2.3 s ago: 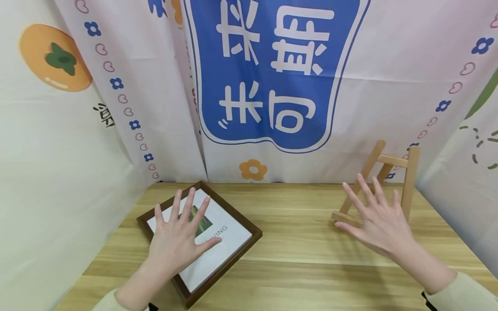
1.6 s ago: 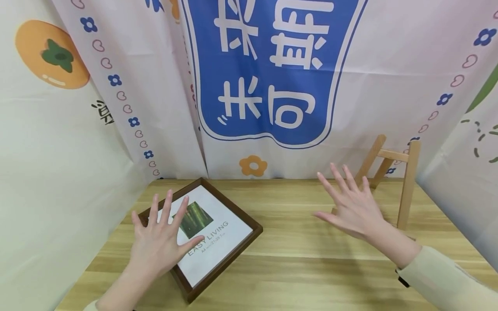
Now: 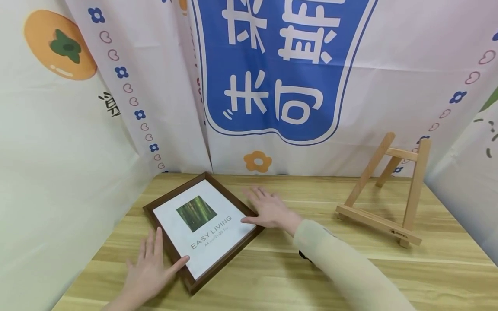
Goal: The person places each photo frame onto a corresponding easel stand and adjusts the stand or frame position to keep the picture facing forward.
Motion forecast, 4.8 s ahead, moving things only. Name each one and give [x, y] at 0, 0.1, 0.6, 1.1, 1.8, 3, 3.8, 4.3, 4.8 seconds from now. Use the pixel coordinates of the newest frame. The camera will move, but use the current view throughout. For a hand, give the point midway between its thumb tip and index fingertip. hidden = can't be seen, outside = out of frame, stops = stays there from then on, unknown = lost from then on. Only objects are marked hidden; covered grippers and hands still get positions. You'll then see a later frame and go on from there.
brown wooden photo frame: [205, 226] [205, 226] [205, 226] [205, 225] [205, 225] [217, 193] [252, 173] [290, 172] [323, 166]
left hand: [167, 241] [166, 241] [164, 247] [168, 251] [166, 251] [179, 225] [207, 210] [237, 199] [267, 188]
right hand: [235, 204] [234, 205] [237, 206] [237, 209] [238, 211] [259, 184] [302, 185] [336, 198] [368, 202]

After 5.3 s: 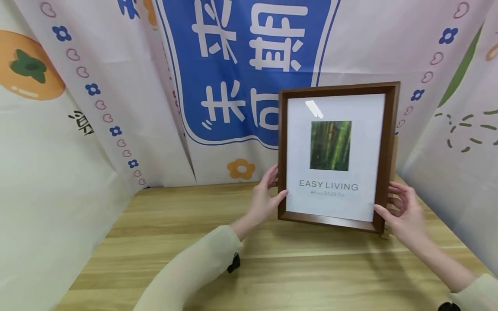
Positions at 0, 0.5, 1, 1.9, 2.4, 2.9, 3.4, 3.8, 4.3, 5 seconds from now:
brown wooden photo frame: [333, 159] [366, 148] [374, 152] [380, 156] [379, 156] [379, 156] [378, 156] [366, 155] [343, 156] [308, 156]
small wooden easel stand: [367, 184] [367, 184] [367, 184] [367, 184] [367, 184] [367, 184] [359, 218] [351, 218] [333, 219] [307, 220]
left hand: [276, 177] [302, 160] [311, 162] [317, 164] [316, 169] [313, 189] [314, 190] [306, 193] [289, 197] [263, 202]
right hand: [374, 194] [401, 187] [408, 190] [413, 194] [413, 196] [401, 208] [398, 209] [388, 206] [370, 205] [339, 201]

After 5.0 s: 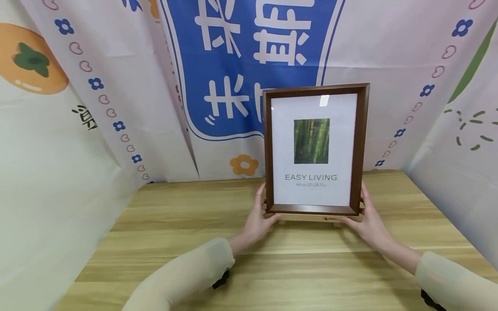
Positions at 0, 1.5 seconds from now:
brown wooden photo frame: [313, 153] [292, 152]
small wooden easel stand: [310, 219] [293, 217]
left hand: [266, 199] [248, 200]
right hand: [343, 199] [325, 196]

